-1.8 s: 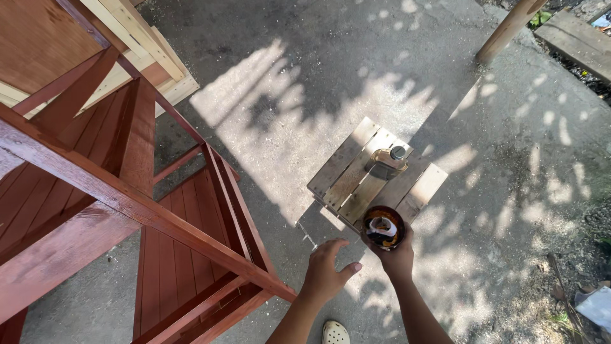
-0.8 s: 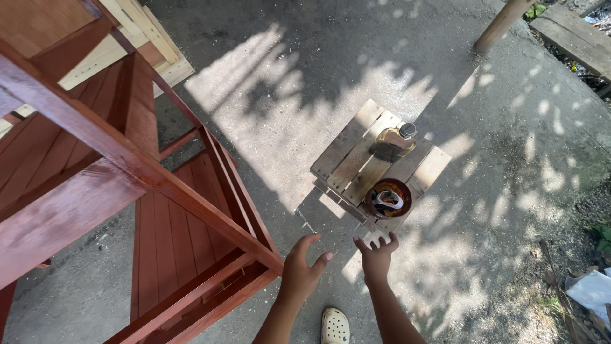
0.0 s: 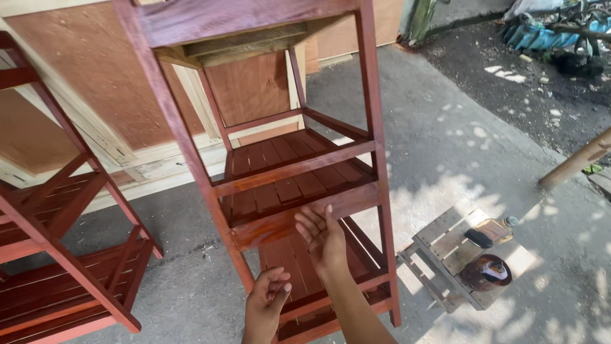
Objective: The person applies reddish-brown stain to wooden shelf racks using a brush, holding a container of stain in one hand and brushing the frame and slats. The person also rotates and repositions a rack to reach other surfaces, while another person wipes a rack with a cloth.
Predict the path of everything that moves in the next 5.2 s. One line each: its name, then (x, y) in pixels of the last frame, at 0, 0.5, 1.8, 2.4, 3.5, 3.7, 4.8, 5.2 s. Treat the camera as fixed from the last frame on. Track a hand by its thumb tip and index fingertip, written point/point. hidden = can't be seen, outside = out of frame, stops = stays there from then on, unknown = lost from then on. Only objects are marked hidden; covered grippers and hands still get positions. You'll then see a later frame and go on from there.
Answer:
left hand: (289, 285)/(282, 268) (249, 267)/(247, 255) (275, 268)/(266, 225) outside/(294, 328) outside outside (195, 317)/(211, 314) (239, 222)/(241, 223)
right hand: (331, 209)/(316, 208) (319, 166)/(298, 169) (366, 293)/(340, 294) (446, 325)/(396, 306) outside outside outside/(283, 333) (275, 325)/(284, 297)

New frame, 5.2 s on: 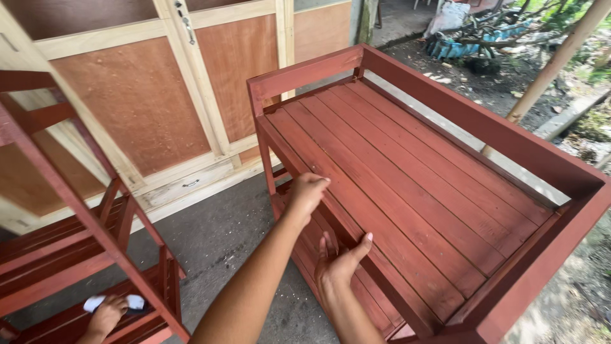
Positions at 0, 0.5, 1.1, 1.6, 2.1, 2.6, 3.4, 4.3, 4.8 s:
reddish-brown three-tier wooden shelf rack: (401, 205) (382, 208) (377, 204) (335, 211) (303, 224) (312, 213) (299, 180) (303, 130) (318, 107)
left hand: (333, 175)/(330, 179) (288, 127)/(277, 139) (290, 141)/(292, 145) (231, 176)/(233, 176) (198, 206)/(199, 199) (208, 202)/(207, 198) (205, 194)/(204, 192) (244, 143)/(237, 145) (271, 101)/(261, 105)
right hand: (371, 238)/(356, 237) (379, 255)/(368, 250) (390, 256)/(390, 247) (372, 265)/(367, 255) (365, 270)/(349, 261) (388, 265)/(382, 258) (389, 191)/(381, 191) (372, 80)/(366, 89) (383, 74)/(376, 83)

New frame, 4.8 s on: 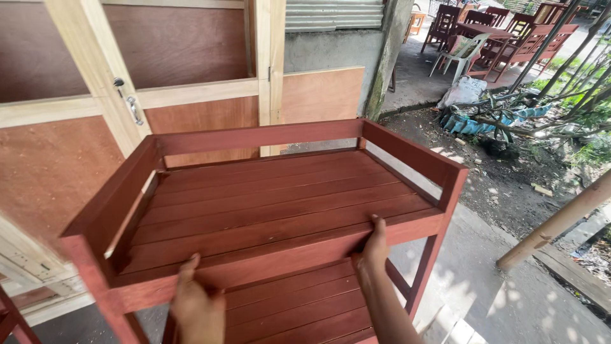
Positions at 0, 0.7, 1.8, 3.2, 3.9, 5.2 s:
reddish-brown three-tier wooden shelf rack: (277, 248) (257, 239) (235, 251) (241, 267) (220, 279) (220, 279)
left hand: (196, 253)/(187, 248) (169, 238)/(159, 236) (117, 235)/(112, 236) (106, 198)/(103, 227) (202, 230)/(212, 242) outside
right hand: (376, 215)/(368, 216) (341, 196)/(339, 202) (292, 179)/(291, 181) (272, 161)/(275, 163) (272, 218)/(272, 217) outside

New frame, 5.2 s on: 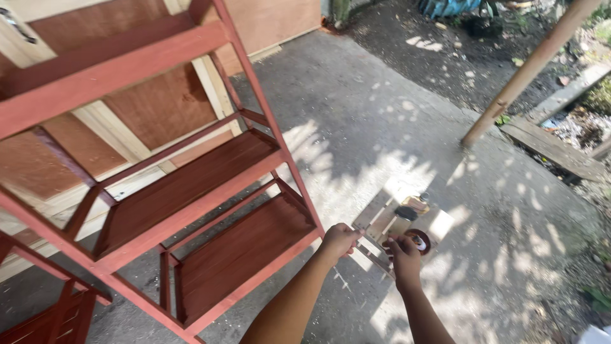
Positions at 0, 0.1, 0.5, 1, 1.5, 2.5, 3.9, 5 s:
stained plastic cup of wood stain: (416, 243) (416, 243) (416, 243) (424, 251) (426, 256) (392, 261) (336, 258) (280, 228)
paintbrush wrapped with white cloth: (418, 243) (418, 243) (418, 243) (420, 257) (422, 246) (382, 247) (338, 261) (272, 233)
left hand: (369, 226)/(359, 234) (385, 239)/(369, 245) (406, 290)/(382, 251) (408, 276)/(402, 261) (414, 269)/(406, 257) (380, 260)/(374, 259) (340, 275)/(337, 267) (280, 246)/(278, 236)
right hand: (389, 234)/(386, 231) (403, 253)/(401, 250) (415, 305)/(436, 289) (395, 282)/(427, 255) (397, 280)/(419, 254) (378, 293)/(383, 260) (336, 279)/(333, 260) (284, 254)/(283, 230)

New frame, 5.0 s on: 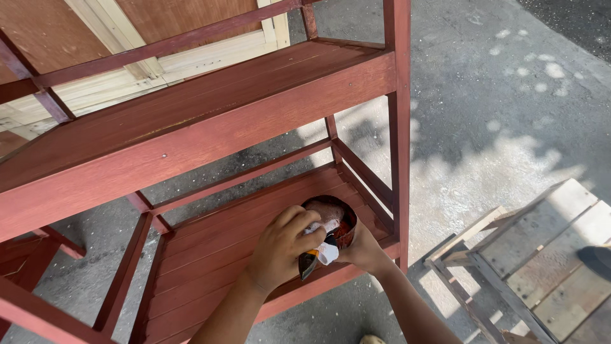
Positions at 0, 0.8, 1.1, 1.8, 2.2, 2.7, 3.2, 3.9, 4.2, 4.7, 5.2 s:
stained plastic cup of wood stain: (329, 221) (333, 184) (350, 181) (247, 205) (186, 243) (203, 235) (205, 221) (224, 200) (232, 190) (236, 187) (244, 179)
paintbrush wrapped with white cloth: (320, 244) (277, 174) (250, 163) (181, 251) (161, 318) outside (160, 295) (167, 236) (167, 222) (170, 218) (183, 211)
left hand: (322, 253)/(322, 235) (284, 178)/(275, 169) (253, 167)/(247, 162) (196, 259)/(181, 255) (182, 317)/(160, 317) (180, 340)/outside (178, 296)/(164, 293) (185, 238)/(176, 228) (181, 223)/(173, 213) (180, 218)/(172, 208) (191, 209)/(182, 209)
right hand: (323, 260)/(327, 218) (331, 207)/(336, 164) (344, 207)/(349, 167) (253, 227)/(243, 196) (200, 265)/(180, 230) (210, 257)/(197, 229) (214, 244)/(205, 213) (232, 223)/(233, 193) (238, 212)/(236, 183) (241, 209)/(239, 179) (249, 202)/(247, 170)

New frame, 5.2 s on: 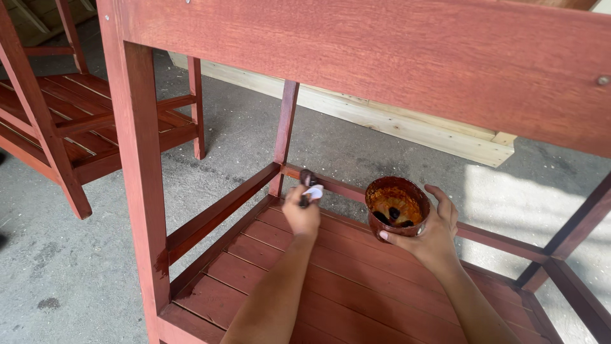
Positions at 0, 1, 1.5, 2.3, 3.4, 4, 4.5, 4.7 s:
stained plastic cup of wood stain: (397, 209) outside outside outside (488, 338) (459, 305) (473, 323) outside
paintbrush wrapped with white cloth: (308, 189) (340, 200) (503, 265) (535, 284) (367, 220) (296, 198) (308, 196) (349, 211)
left hand: (317, 193)/(310, 187) (349, 197)/(343, 181) (509, 271)/(523, 262) (535, 312)/(531, 315) (366, 236)/(369, 237) (305, 211)/(305, 207) (322, 215)/(320, 210) (363, 234)/(362, 231)
right hand: (382, 238)/(407, 201) outside outside outside outside/(486, 329) (432, 334)/(458, 295) outside/(475, 315) outside

